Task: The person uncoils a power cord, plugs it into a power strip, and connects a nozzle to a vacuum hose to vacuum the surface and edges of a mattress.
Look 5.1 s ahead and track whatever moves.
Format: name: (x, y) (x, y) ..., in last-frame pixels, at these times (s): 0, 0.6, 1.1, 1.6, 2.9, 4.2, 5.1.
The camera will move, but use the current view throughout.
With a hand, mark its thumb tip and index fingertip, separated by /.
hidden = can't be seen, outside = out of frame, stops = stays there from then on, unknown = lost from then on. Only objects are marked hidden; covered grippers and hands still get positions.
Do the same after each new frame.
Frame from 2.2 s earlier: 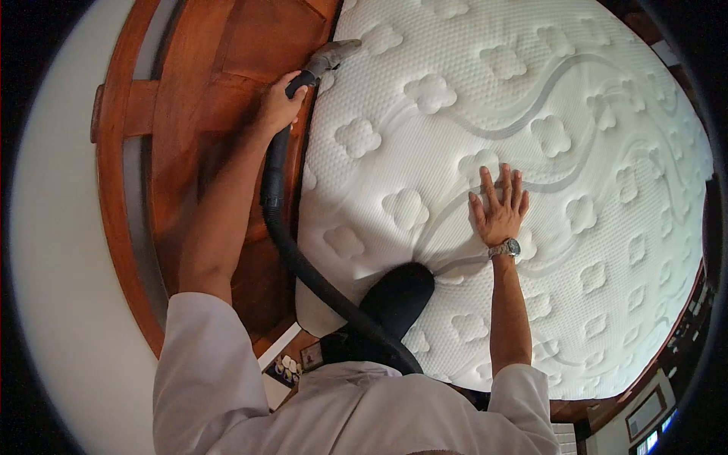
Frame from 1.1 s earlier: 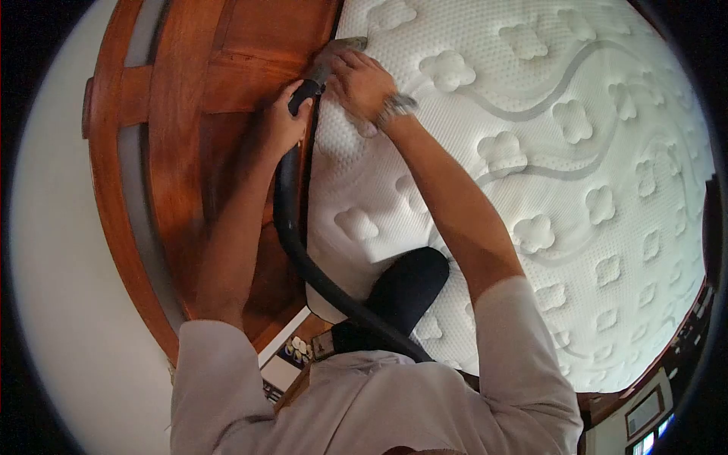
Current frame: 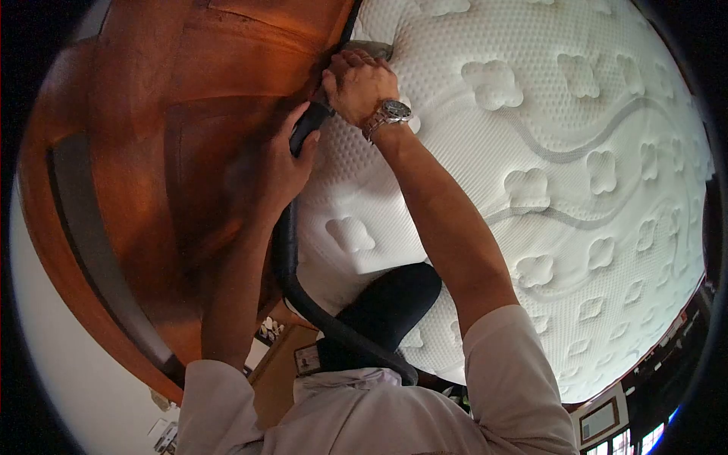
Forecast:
black vacuum hose with clear nozzle: (306, 127) (304, 155) (300, 178) (307, 181) (287, 234) (286, 264) (289, 263)
left hand: (316, 130)/(307, 102) (313, 160)/(301, 133) (308, 184)/(298, 154) (312, 190)/(301, 161) (290, 246)/(280, 220) (288, 276)/(280, 256) (290, 273)/(281, 258)
right hand: (329, 69)/(337, 55) (321, 99)/(331, 82) (315, 122)/(323, 100) (317, 128)/(327, 111) (295, 192)/(301, 169) (290, 229)/(295, 210) (290, 236)/(298, 218)

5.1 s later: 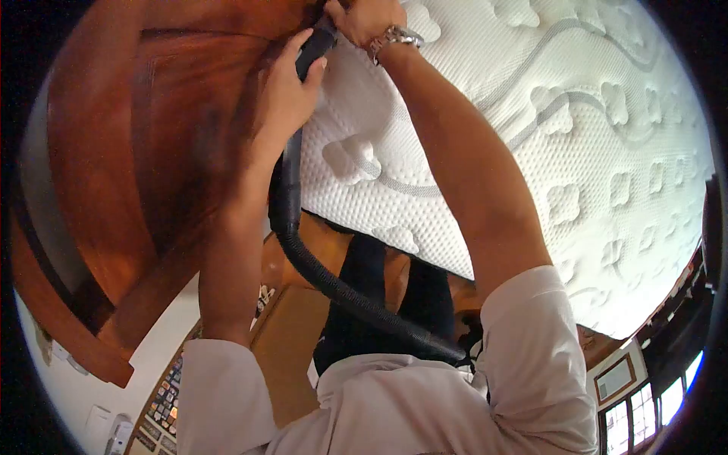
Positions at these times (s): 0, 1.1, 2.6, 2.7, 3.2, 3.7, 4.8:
black vacuum hose with clear nozzle: (314, 52) (277, 155) (266, 259) (265, 269) (264, 313) hidden hidden
left hand: (316, 57)/(307, 27) (284, 163)/(272, 132) (271, 268)/(260, 244) (271, 276)/(260, 253) (275, 324)/(256, 297) unknown
right hand: outside (290, 90)/(298, 70) (274, 212)/(277, 191) (273, 221)/(276, 201) (267, 261)/(262, 236) (439, 329)/(414, 312) unknown

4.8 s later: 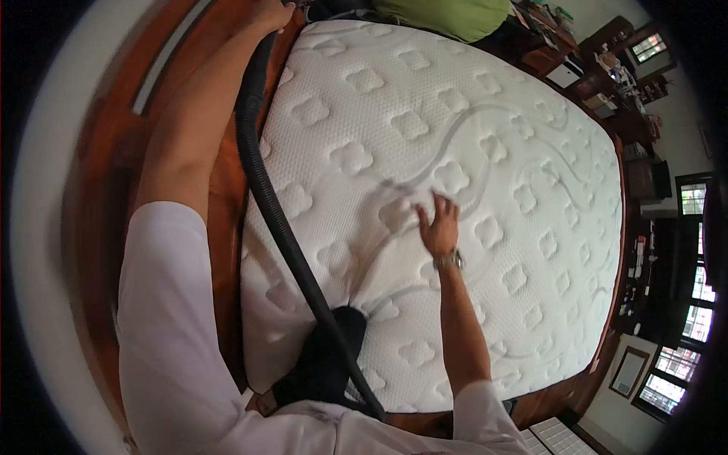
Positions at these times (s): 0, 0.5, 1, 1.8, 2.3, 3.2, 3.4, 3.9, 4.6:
black vacuum hose with clear nozzle: (268, 34) (303, 45) (299, 46) (285, 58) (298, 51) (290, 77) (287, 86) (284, 99) (288, 93)
left hand: outside (316, 22)/(314, 18) (316, 25)/(313, 24) (312, 35)/(310, 34) (303, 49)/(301, 42) (294, 77)/(292, 65) (292, 86)/(289, 74) (290, 101)/(285, 91) (293, 92)/(287, 85)
right hand: (417, 210)/(431, 193) (421, 176)/(439, 164) (410, 120)/(426, 103) (407, 119)/(419, 107) stops

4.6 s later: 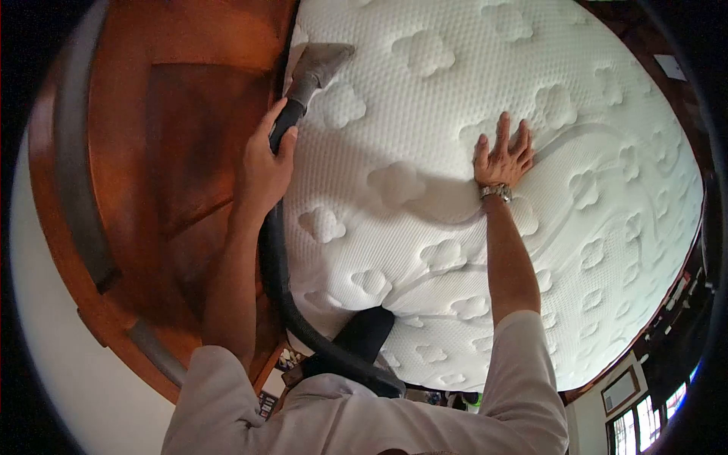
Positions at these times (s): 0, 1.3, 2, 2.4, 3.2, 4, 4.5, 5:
black vacuum hose with clear nozzle: (286, 123) (299, 115) (307, 131) (302, 177) (296, 265) (304, 333) (307, 359) (308, 377)
left hand: (291, 125)/(283, 102) (304, 117)/(291, 94) (298, 153)/(285, 128) (295, 200)/(280, 174) (292, 289)/(277, 268) (299, 351)/(287, 336) (307, 368)/(295, 355) (310, 382)/(302, 371)
right hand: (479, 134)/(503, 111) (471, 124)/(494, 102) (292, 95)/(315, 93) (288, 135)/(312, 121) (279, 224)/(300, 203) (299, 292)/(306, 283) (300, 323)/(310, 314) (302, 348)/(314, 330)

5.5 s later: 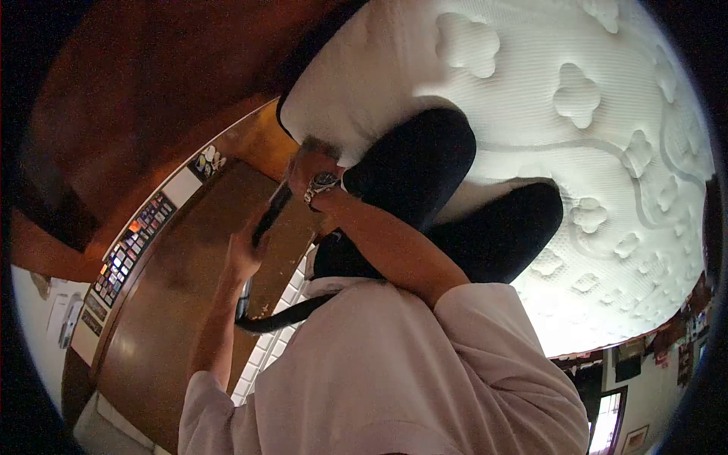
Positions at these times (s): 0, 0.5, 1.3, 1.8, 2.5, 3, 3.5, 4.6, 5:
black vacuum hose with clear nozzle: (273, 209) (254, 196) hidden hidden hidden hidden hidden hidden hidden
left hand: (267, 227)/(267, 200) (248, 217)/(249, 174) unknown
right hand: (290, 161)/(317, 145) (289, 153)/(328, 103) unknown

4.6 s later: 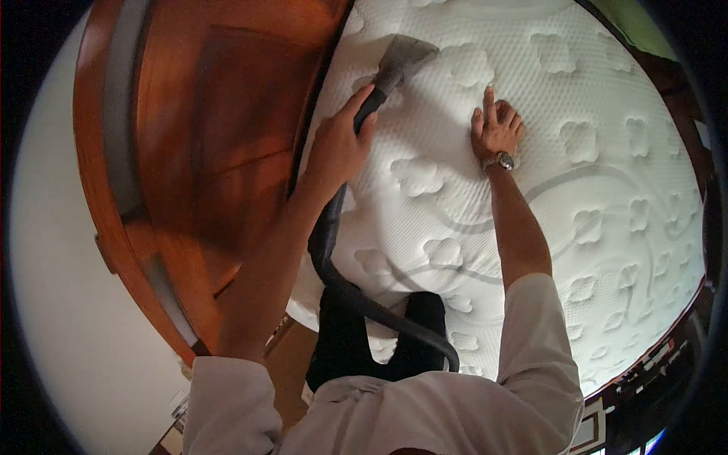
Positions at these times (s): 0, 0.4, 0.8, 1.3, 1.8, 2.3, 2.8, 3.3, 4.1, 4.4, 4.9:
black vacuum hose with clear nozzle: (369, 109) (385, 92) (381, 124) (358, 183) (334, 241) (315, 288) (304, 328) (301, 351) (273, 362) (281, 357) (348, 352)
left hand: (375, 113)/(368, 85) (379, 124)/(365, 93) (365, 152)/(358, 126) (343, 211)/(335, 185) (322, 266)/(314, 243) (307, 305)/(300, 285) (303, 336)/(296, 321) (301, 357)/(297, 344) (275, 366)/(270, 354) (280, 360)/(274, 346) (361, 346)/(343, 313)
right hand: (476, 109)/(488, 85) (409, 55)/(408, 44) (404, 79)/(419, 77) (360, 136)/(374, 127) (340, 196)/(352, 191) (320, 247)/(330, 244) (305, 292)/(313, 287) (304, 318)/(311, 310) (296, 330)/(302, 321) (292, 341)/(300, 332) (341, 411)/(361, 367)

